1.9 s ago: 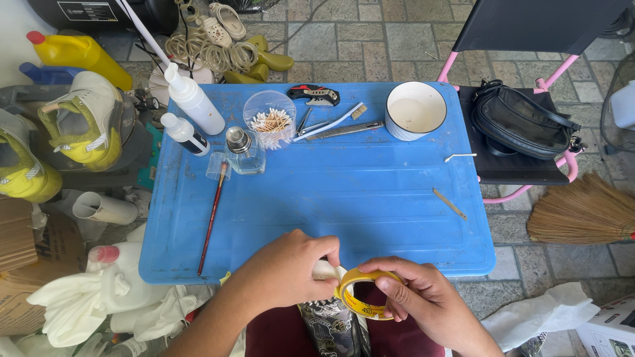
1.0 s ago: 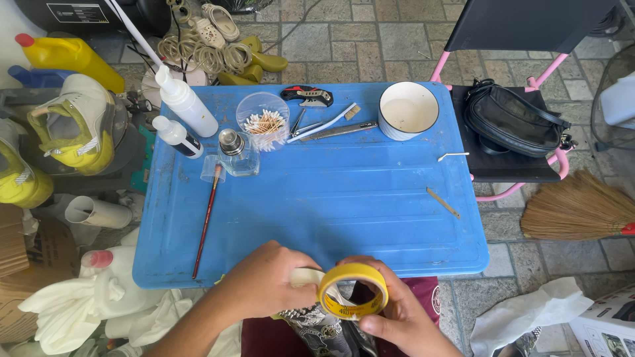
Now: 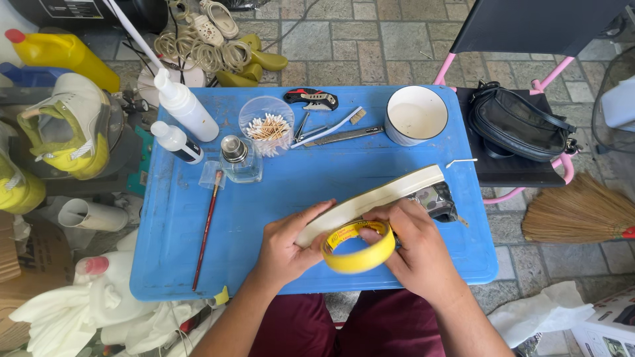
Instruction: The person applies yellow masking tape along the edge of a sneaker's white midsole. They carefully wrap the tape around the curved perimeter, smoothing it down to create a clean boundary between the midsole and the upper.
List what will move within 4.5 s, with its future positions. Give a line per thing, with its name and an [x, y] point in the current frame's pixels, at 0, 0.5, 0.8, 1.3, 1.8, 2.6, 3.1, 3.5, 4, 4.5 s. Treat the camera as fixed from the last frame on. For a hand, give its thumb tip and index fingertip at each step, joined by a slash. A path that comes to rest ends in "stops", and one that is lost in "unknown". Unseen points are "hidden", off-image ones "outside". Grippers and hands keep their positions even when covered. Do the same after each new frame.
roll of yellow masking tape: [358, 246] [368, 257] [387, 248] [388, 241] [386, 241] [383, 241] [387, 243] [390, 242] [394, 250] [393, 240]
left hand: [334, 237]/[328, 201] [329, 245]/[330, 207] [329, 245]/[329, 207] [327, 245]/[325, 210] [326, 246]/[325, 209] [330, 246]/[326, 211] [307, 253]/[322, 210] [340, 244]/[338, 209] stops
right hand: [363, 236]/[369, 217] [372, 243]/[381, 227] [397, 230]/[401, 221] [399, 232]/[404, 219] [405, 240]/[401, 222] [402, 240]/[396, 221] [403, 237]/[402, 224] [403, 238]/[404, 223] [394, 231]/[415, 227] [395, 225]/[394, 212]

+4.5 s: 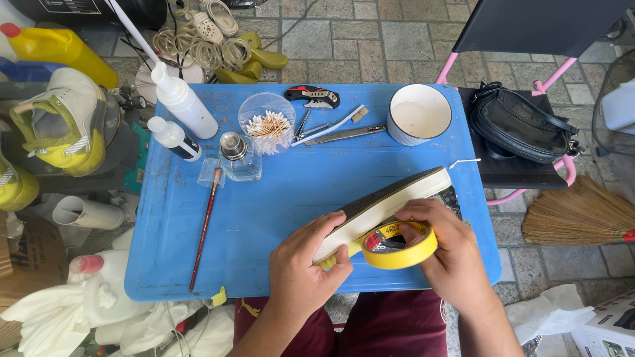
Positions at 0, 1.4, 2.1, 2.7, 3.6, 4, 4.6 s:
black patterned sneaker with white midsole: [378, 211] [378, 211] [382, 212] [381, 210] [383, 210] [382, 210] [358, 214]
roll of yellow masking tape: [399, 244] [397, 255] [400, 258] [408, 247] [407, 243] [407, 243] [365, 271]
left hand: [344, 248]/[339, 215] [347, 251]/[340, 220] [352, 249]/[344, 221] [352, 251]/[344, 221] [353, 251]/[346, 221] [362, 240]/[351, 215] [324, 239]/[321, 215]
right hand: [401, 229]/[401, 215] [410, 239]/[404, 223] [415, 244]/[412, 230] [428, 248]/[423, 227] [439, 250]/[422, 225] [431, 249]/[423, 225] [370, 247]/[371, 226]

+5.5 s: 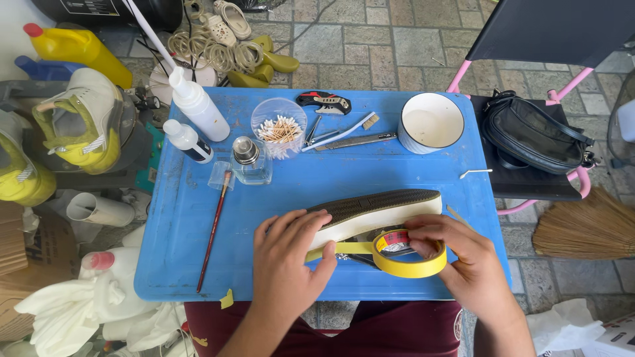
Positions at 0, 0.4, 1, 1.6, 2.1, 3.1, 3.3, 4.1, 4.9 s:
roll of yellow masking tape: [409, 253] [407, 255] [404, 250] [397, 245] [395, 243] [401, 249] [396, 251] [404, 260] [404, 266]
left hand: [331, 244]/[326, 217] [333, 248]/[325, 217] [334, 248]/[323, 219] [339, 248]/[324, 221] [341, 246]/[323, 224] [344, 246]/[326, 227] [345, 254]/[332, 222] [350, 253]/[330, 230] [362, 261]/[338, 222]
right hand: [416, 248]/[415, 237] [424, 279]/[425, 257] [415, 269]/[430, 254] [399, 260]/[414, 246] [395, 258]/[411, 240] [396, 241]/[421, 233] [400, 236]/[409, 228] [416, 240]/[433, 242] [408, 243]/[426, 244]

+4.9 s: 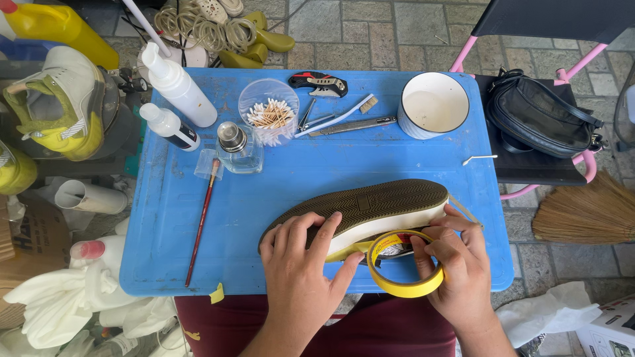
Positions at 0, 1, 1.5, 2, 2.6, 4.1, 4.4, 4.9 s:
roll of yellow masking tape: [405, 264] [413, 262] [411, 258] [407, 255] [410, 256] [429, 252] stops
left hand: [360, 257]/[336, 216] [358, 247]/[337, 219] [357, 245]/[338, 217] [356, 241]/[339, 216] [353, 238]/[339, 211] [366, 233]/[351, 212] [375, 230]/[351, 211] [356, 235]/[352, 209]
right hand: [410, 238]/[430, 242] [422, 245]/[433, 242] [423, 247]/[429, 238] [415, 243]/[425, 233] [422, 240]/[427, 231] [442, 239]/[447, 232] [439, 241]/[446, 232] [444, 239]/[450, 230]

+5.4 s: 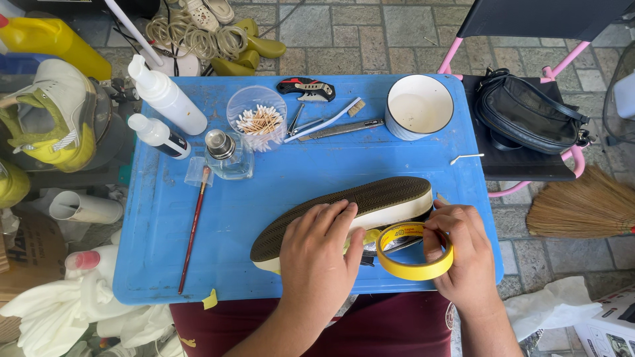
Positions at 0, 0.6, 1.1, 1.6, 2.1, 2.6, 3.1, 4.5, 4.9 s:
roll of yellow masking tape: [415, 251] [427, 248] [429, 249] [427, 248] [424, 247] [425, 246] [428, 240] [431, 255] [434, 247]
left hand: [359, 230]/[350, 205] [368, 228]/[356, 207] [362, 232]/[356, 206] [370, 231]/[356, 206] [371, 228]/[356, 209] [374, 228]/[356, 208] [374, 223]/[356, 205] [365, 230]/[357, 206] [365, 228]/[357, 208]
right hand: [426, 231]/[432, 224] [440, 233]/[450, 227] [447, 234]/[456, 235] [441, 238]/[452, 241] [440, 246]/[448, 240] [444, 249]/[448, 242] [452, 243]/[451, 233] [432, 233]/[438, 230] [438, 226]/[447, 231]

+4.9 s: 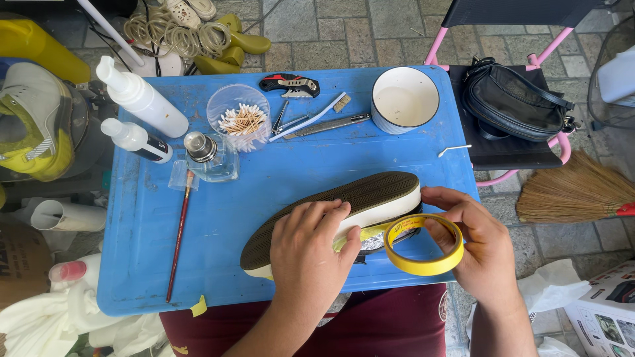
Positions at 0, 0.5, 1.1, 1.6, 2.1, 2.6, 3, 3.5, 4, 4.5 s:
roll of yellow masking tape: [424, 244] [425, 236] [425, 231] [428, 230] [432, 228] [436, 227] [438, 227] [441, 224] [446, 220] [449, 216]
left hand: [354, 228]/[345, 207] [360, 224]/[345, 207] [363, 220]/[339, 212] [371, 219]/[338, 211] [370, 221]/[341, 212] [371, 220]/[339, 213] [374, 216]/[341, 210] [374, 210]/[338, 209] [379, 212]/[340, 214] [379, 213]/[341, 214]
right hand: [427, 223]/[437, 227] [430, 217]/[437, 222] [434, 213]/[439, 218] [434, 210]/[442, 218] [438, 210]/[449, 219] [445, 207]/[450, 217] [446, 210]/[458, 220] [452, 205]/[462, 212] [455, 200]/[465, 209] [459, 196]/[468, 205]

